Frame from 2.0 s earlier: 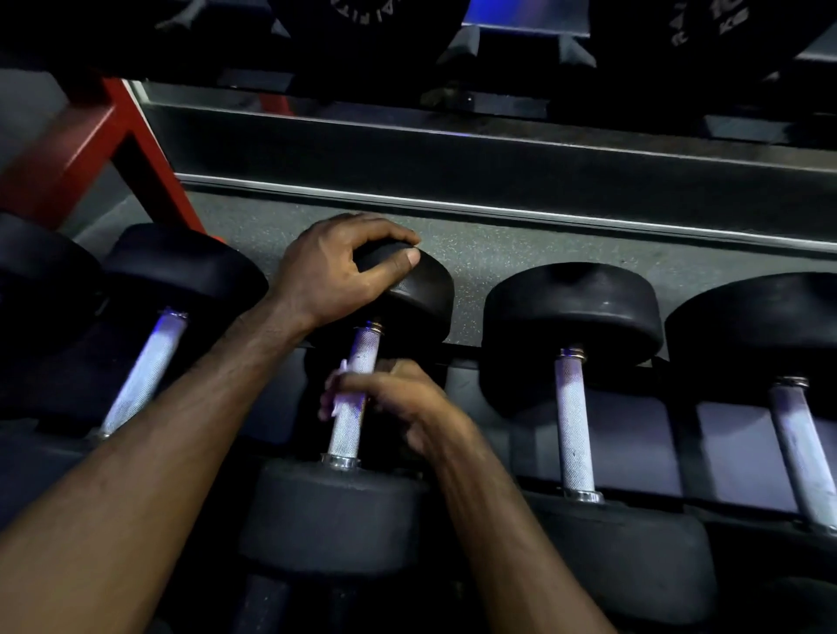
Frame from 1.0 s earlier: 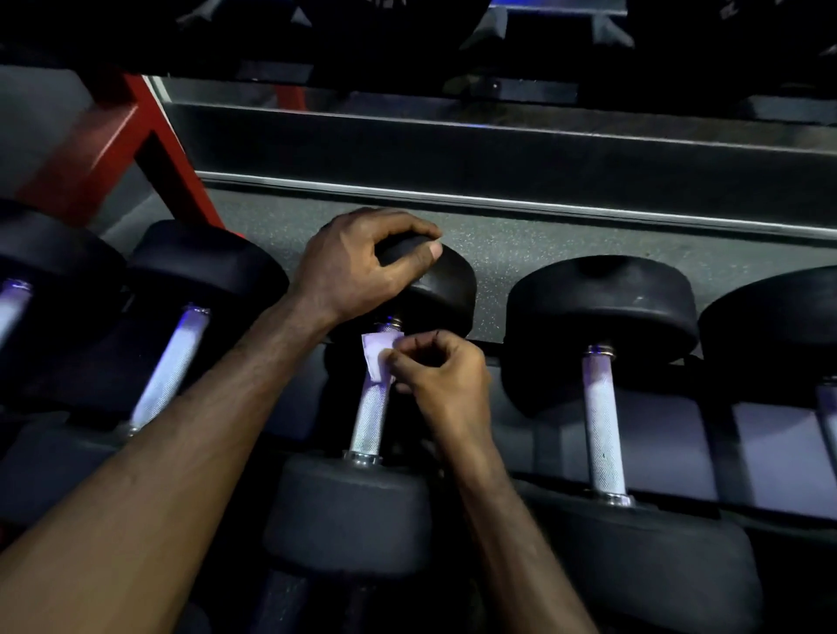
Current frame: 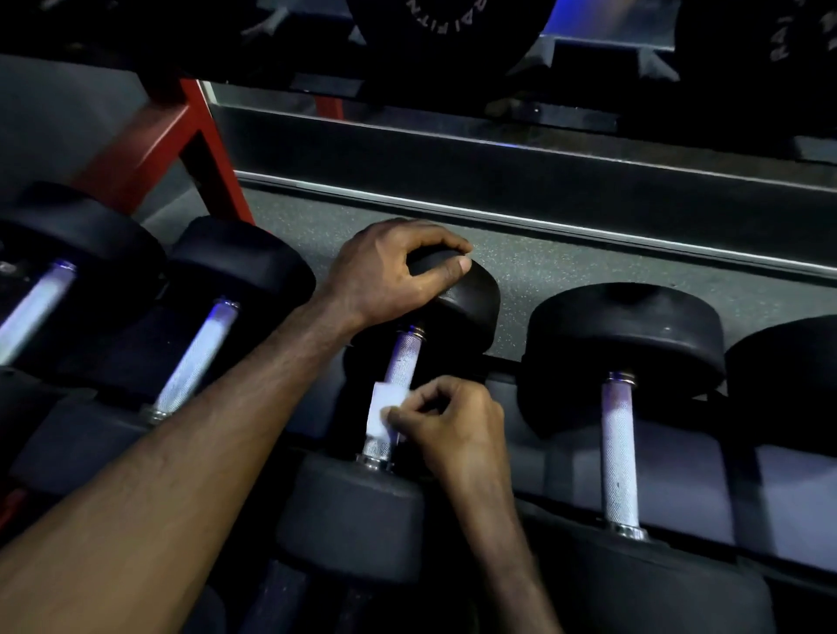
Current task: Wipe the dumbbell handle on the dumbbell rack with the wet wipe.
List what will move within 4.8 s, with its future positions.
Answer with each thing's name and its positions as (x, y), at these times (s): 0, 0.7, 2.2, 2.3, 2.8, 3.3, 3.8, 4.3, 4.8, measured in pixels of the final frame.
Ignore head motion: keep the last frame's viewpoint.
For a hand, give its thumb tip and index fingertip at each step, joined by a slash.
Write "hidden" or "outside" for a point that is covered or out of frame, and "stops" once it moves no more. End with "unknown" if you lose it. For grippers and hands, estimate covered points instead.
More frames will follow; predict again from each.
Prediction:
white wet wipe: (385, 410) (386, 414) (209, 358) (200, 379) (230, 344) (164, 358) (191, 347) (195, 338) (198, 379)
left hand: (464, 255)/(467, 245) (460, 259)/(463, 245) (260, 217)/(274, 227) (261, 217)/(277, 226) (262, 218)/(281, 228) stops
right hand: (388, 413)/(409, 416) (381, 415)/(384, 418) (211, 368)/(204, 352) (196, 398)/(196, 379) (241, 357)/(231, 347) (170, 377)/(165, 366) (185, 341)/(198, 351) (187, 333)/(200, 344) (198, 388)/(192, 385)

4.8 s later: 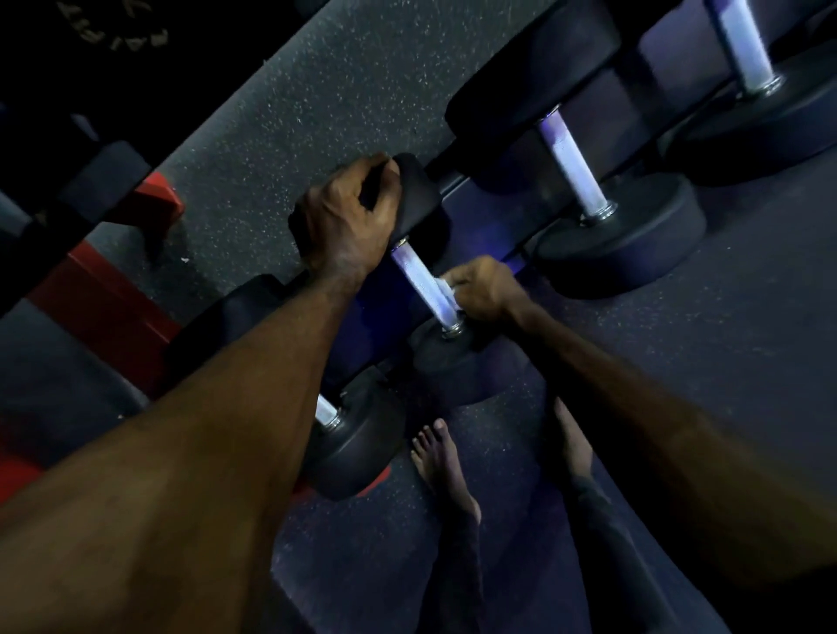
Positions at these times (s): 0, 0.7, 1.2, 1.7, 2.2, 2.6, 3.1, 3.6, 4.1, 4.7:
white wet wipe: (449, 294) (412, 274) (414, 270) (449, 298) (411, 288) (405, 263) (432, 292) (435, 289) (409, 266) (300, 369)
left hand: (385, 161)/(378, 154) (383, 161)/(377, 156) (381, 159)/(376, 152) (382, 160)/(376, 153) (382, 163)/(377, 156) (379, 162)/(375, 157) (382, 161)/(377, 155) (383, 161)/(377, 158) (329, 185)/(324, 172) (247, 294)/(248, 281)
right hand: (462, 296)/(448, 300) (420, 281)/(423, 266) (425, 273)/(427, 277) (456, 291)/(450, 299) (399, 288)/(410, 282) (404, 269)/(432, 258) (445, 301)/(446, 293) (438, 314)/(446, 293) (410, 270)/(420, 275) (308, 373)/(304, 373)

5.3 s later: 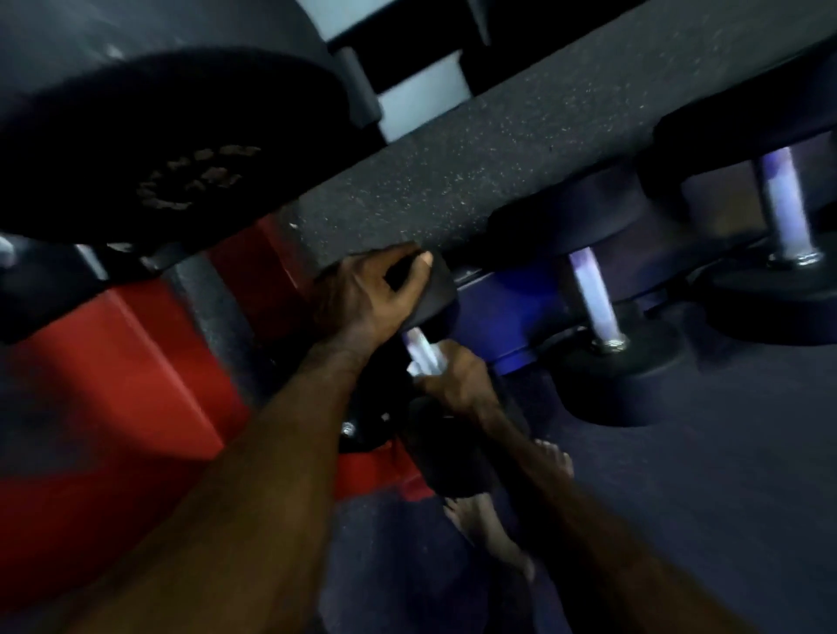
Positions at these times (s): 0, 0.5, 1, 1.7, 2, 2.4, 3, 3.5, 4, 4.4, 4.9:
white wet wipe: (426, 362) (422, 353) (436, 371) (431, 358) (431, 343) (422, 347) (443, 385) (422, 363) (417, 355) (416, 361) (431, 376)
right hand: (416, 371)/(431, 364) (391, 372)/(417, 352) (418, 380)/(436, 368) (421, 367)/(436, 366) (444, 352)/(444, 360) (427, 361)/(432, 347) (443, 396)/(455, 384) (402, 393)/(423, 386) (412, 358)/(438, 346) (424, 373)/(443, 366) (446, 381)/(456, 373)

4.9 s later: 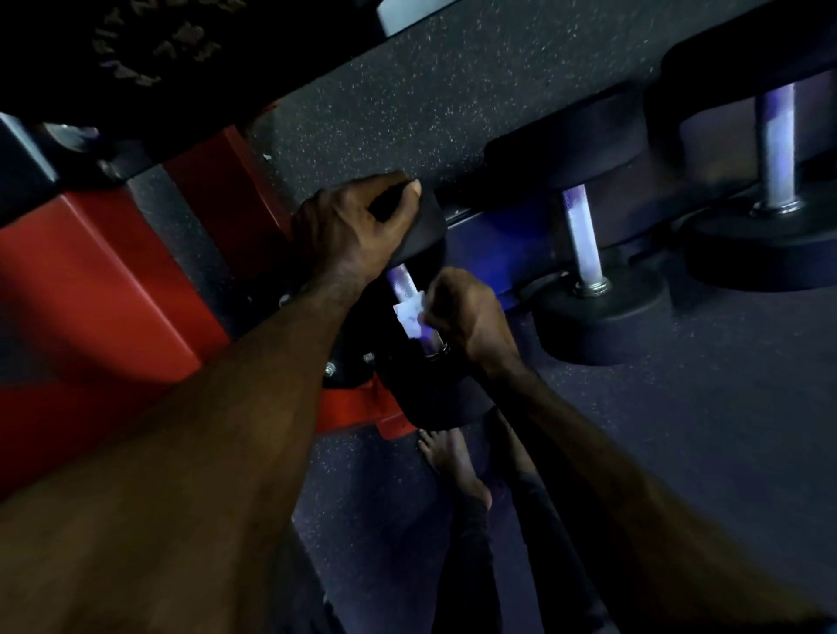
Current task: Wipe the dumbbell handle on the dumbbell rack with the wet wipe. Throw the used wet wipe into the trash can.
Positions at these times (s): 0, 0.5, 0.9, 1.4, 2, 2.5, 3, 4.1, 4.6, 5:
white wet wipe: (411, 315) (422, 327) (422, 319) (415, 303) (411, 302) (410, 329) (431, 295) (656, 265) hidden hidden
left hand: (410, 176)/(397, 163) (409, 179)/(399, 168) (409, 179)/(397, 169) (406, 181)/(396, 171) (409, 174)/(396, 160) (406, 176)/(398, 170) (409, 180)/(400, 167) (591, 355)/(578, 201) unknown
right hand: (425, 320)/(436, 312) (420, 337)/(436, 323) (417, 334)/(432, 321) (421, 321)/(425, 307) (406, 317)/(424, 301) (416, 325)/(431, 327) (432, 299)/(441, 314) (786, 347)/(753, 206) unknown

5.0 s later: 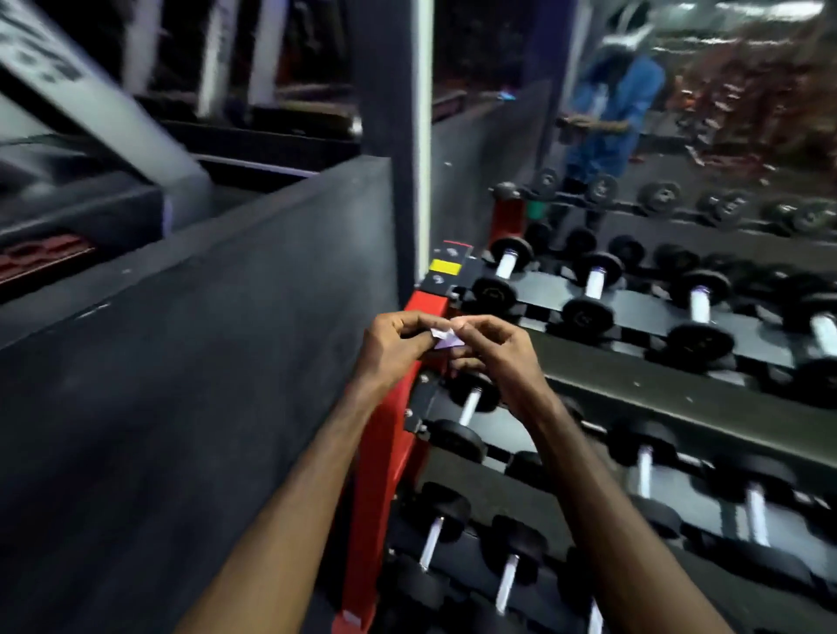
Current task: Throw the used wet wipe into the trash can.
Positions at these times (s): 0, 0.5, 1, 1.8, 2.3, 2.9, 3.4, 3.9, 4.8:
white wet wipe: (446, 339) outside hidden hidden hidden hidden hidden hidden hidden
left hand: (435, 339)/(450, 331) outside unknown
right hand: (459, 328)/(453, 328) outside unknown

